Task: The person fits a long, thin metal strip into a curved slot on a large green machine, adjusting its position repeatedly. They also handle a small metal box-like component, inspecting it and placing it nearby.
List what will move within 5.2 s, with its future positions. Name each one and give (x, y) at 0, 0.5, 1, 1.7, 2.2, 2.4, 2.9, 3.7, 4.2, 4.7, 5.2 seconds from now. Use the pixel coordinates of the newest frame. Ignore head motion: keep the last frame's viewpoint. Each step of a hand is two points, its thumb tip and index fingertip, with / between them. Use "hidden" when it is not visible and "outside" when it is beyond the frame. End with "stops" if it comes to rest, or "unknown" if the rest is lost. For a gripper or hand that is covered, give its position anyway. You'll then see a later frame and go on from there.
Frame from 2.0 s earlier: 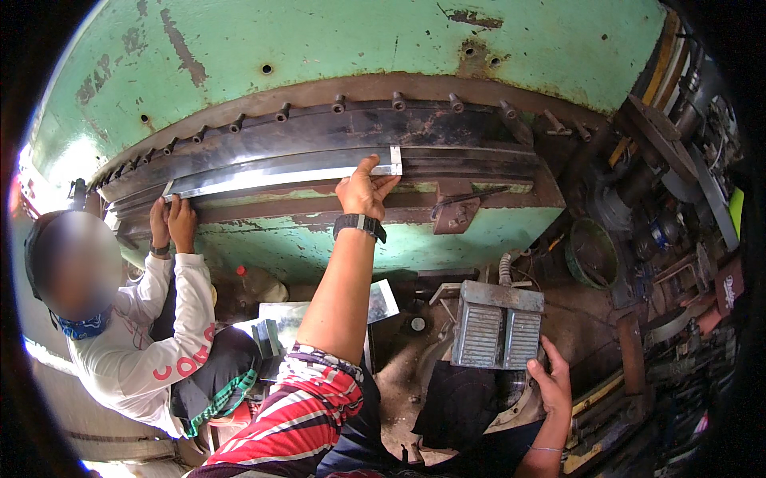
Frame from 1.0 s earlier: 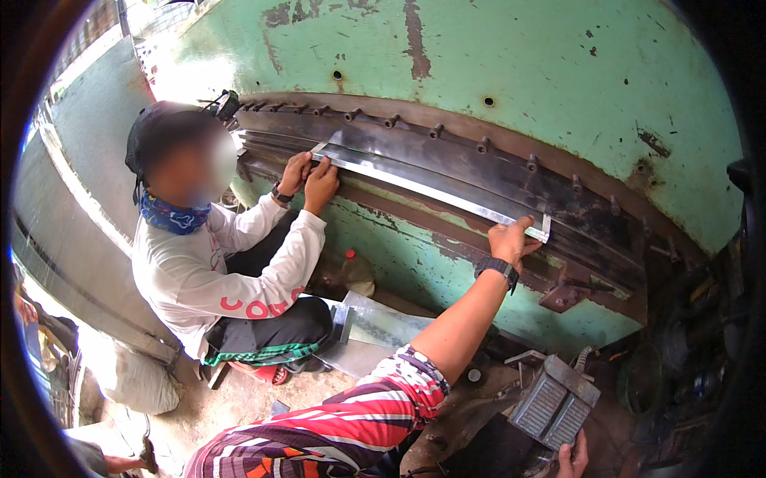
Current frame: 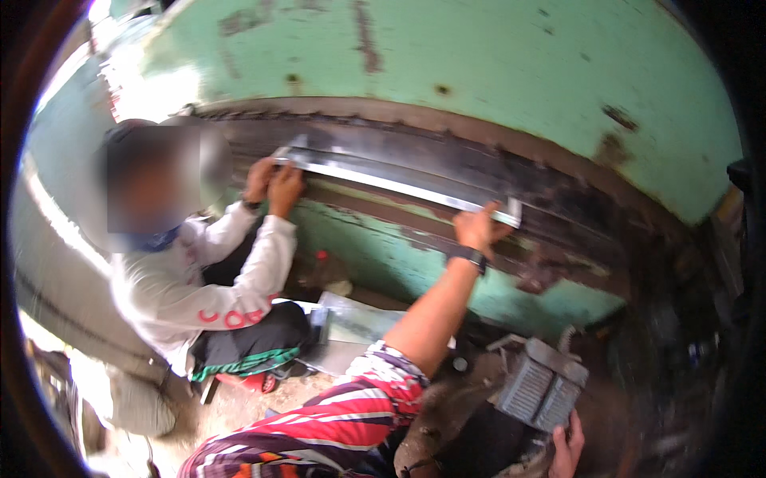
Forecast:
long thin metal strip: (399, 184) (405, 187) (393, 182) (393, 182) (393, 182) (393, 182) (393, 182) (383, 174) (391, 175) (365, 169) (288, 160)
left hand: (495, 201)/(491, 205) (492, 200)/(485, 211) (500, 339)/(499, 336) (510, 344)/(510, 333) (506, 346)/(506, 333) (507, 346)/(508, 333) (509, 343)/(508, 332) (415, 181)/(398, 190) (398, 167)/(391, 180) (361, 161)/(359, 171) (281, 156)/(285, 160)
right hand: (556, 427)/(570, 410) (551, 429)/(568, 411) (553, 412)/(568, 394) (555, 413)/(570, 395) (553, 412)/(569, 396) (553, 412)/(570, 396) (556, 415)/(570, 396) (498, 419)/(525, 396) (498, 421)/(522, 401) unknown

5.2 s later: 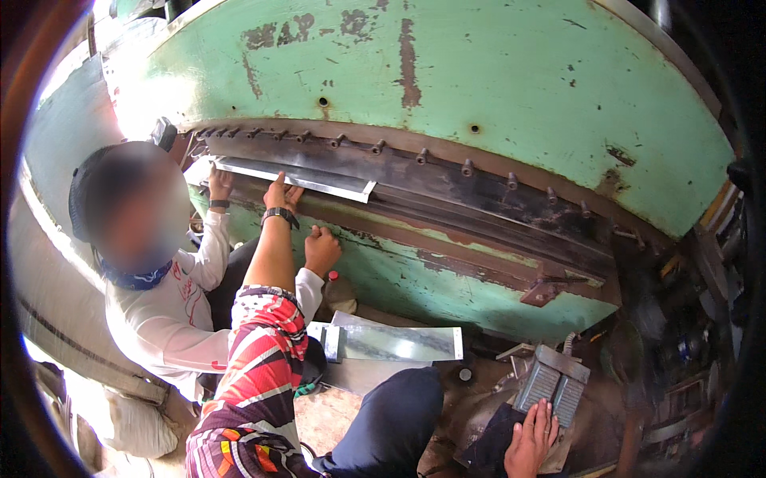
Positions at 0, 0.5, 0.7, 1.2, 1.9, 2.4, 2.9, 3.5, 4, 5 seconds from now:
long thin metal strip: (291, 177) (280, 175) (267, 171) stops
left hand: (282, 173)/(286, 176) (333, 184)/(333, 190) (315, 175)/(317, 182) (314, 173)/(316, 180) stops

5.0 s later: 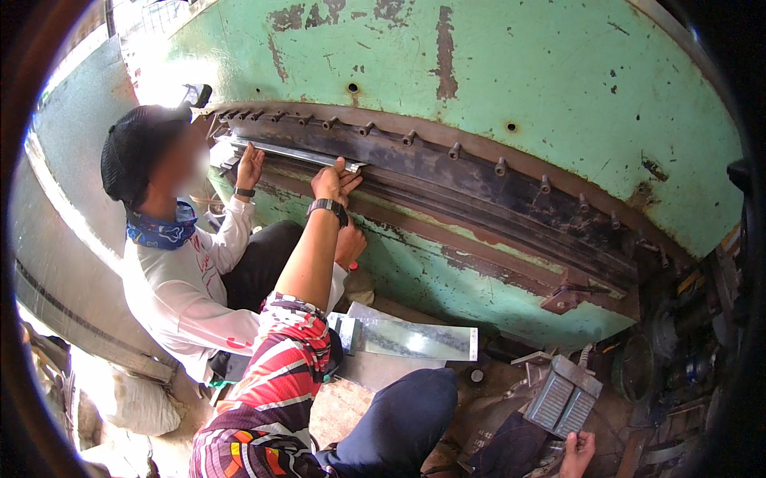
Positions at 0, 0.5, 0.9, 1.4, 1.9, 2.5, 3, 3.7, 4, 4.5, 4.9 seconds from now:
left hand: (341, 158)/(343, 165) (339, 158)/(344, 167) (364, 189)/(369, 194) (356, 183)/(357, 189) (357, 186)/(358, 190) (341, 173)/(347, 178) (323, 156)/(328, 160) (326, 160)/(328, 158) stops
right hand: (573, 434)/(576, 434) (575, 434)/(578, 432) (576, 434)/(579, 432) (575, 433)/(577, 432) (578, 432)/(578, 432) (578, 432)/(577, 432) (530, 434)/(543, 424) stops

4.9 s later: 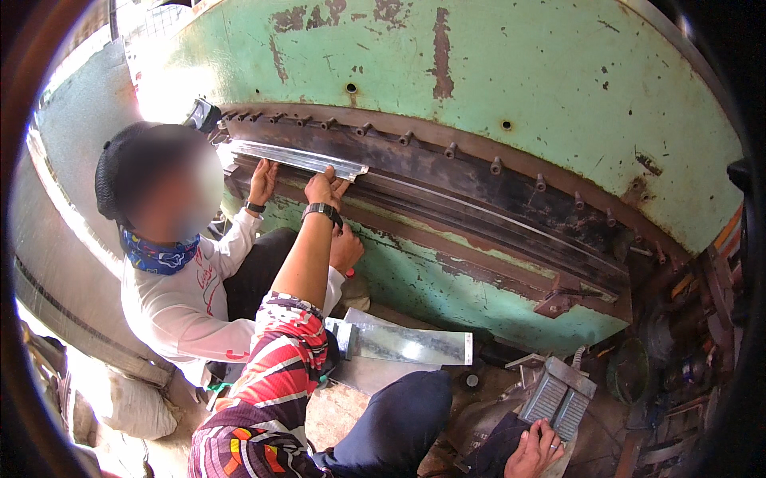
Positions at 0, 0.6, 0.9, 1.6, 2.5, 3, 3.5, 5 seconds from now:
long thin metal strip: (296, 159) (296, 158) (295, 160) (306, 171) (353, 254) (382, 270) (393, 242) (378, 292)
small box-like bent metal piece: (346, 342) (346, 342) (346, 342) (346, 342) (346, 342) (346, 342) (346, 342) (377, 309)
left hand: (329, 168)/(331, 168) (330, 162)/(332, 166) (325, 166)/(332, 169) (334, 177)/(342, 183) (413, 289)/(414, 284) (445, 340)/(445, 337) (418, 351)/(405, 321) (371, 300)/(387, 292)
right hand: (527, 434)/(537, 423) (526, 430)/(542, 418) (529, 430)/(549, 417) (529, 425)/(548, 412) (460, 310)/(468, 283) (397, 306)/(423, 285) (407, 309)/(433, 287) (350, 311)/(377, 263)

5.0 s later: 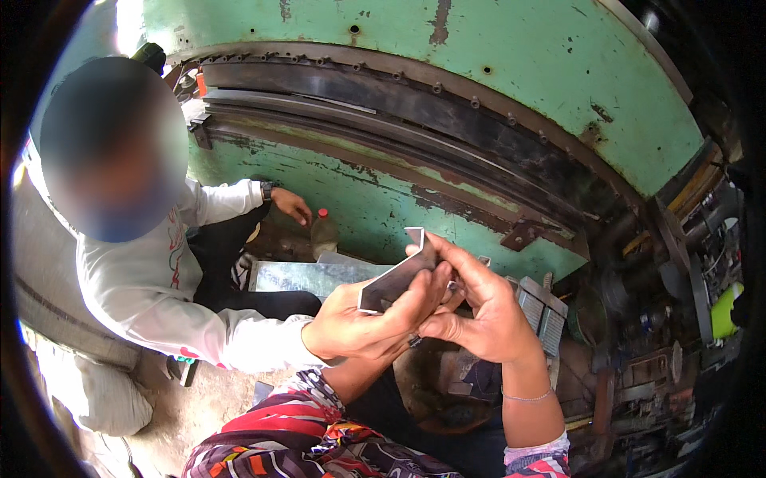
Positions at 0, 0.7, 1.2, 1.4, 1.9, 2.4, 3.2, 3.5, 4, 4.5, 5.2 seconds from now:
long thin metal strip: (450, 290) (474, 299) (462, 305) (470, 304) (464, 308) (472, 317) (479, 325) (480, 330) (477, 329) (475, 335) (477, 337)
small box-like bent metal piece: (397, 277) (524, 269) (504, 274) (512, 287) (512, 307) (498, 310) (510, 303) (502, 304) (492, 298) (494, 311) (497, 317)
left hand: (403, 276)/(428, 266) (472, 312)/(473, 305) (466, 315)/(469, 304) (469, 313)/(472, 296) (476, 313)/(476, 286) (475, 311)/(480, 288) (477, 320)/(471, 297) (478, 317)/(473, 297) (476, 313)/(471, 295) (472, 319)/(469, 301) (472, 321)/(469, 305)
right hand: (426, 336)/(438, 239) (533, 291)/(539, 261) (522, 291)/(530, 261) (537, 295)/(540, 264) (538, 313)/(528, 288) (535, 312)/(521, 296) (508, 327)/(514, 310) (500, 329)/(511, 309) (491, 338)/(500, 318) (486, 341)/(491, 332) (485, 344)/(489, 337)

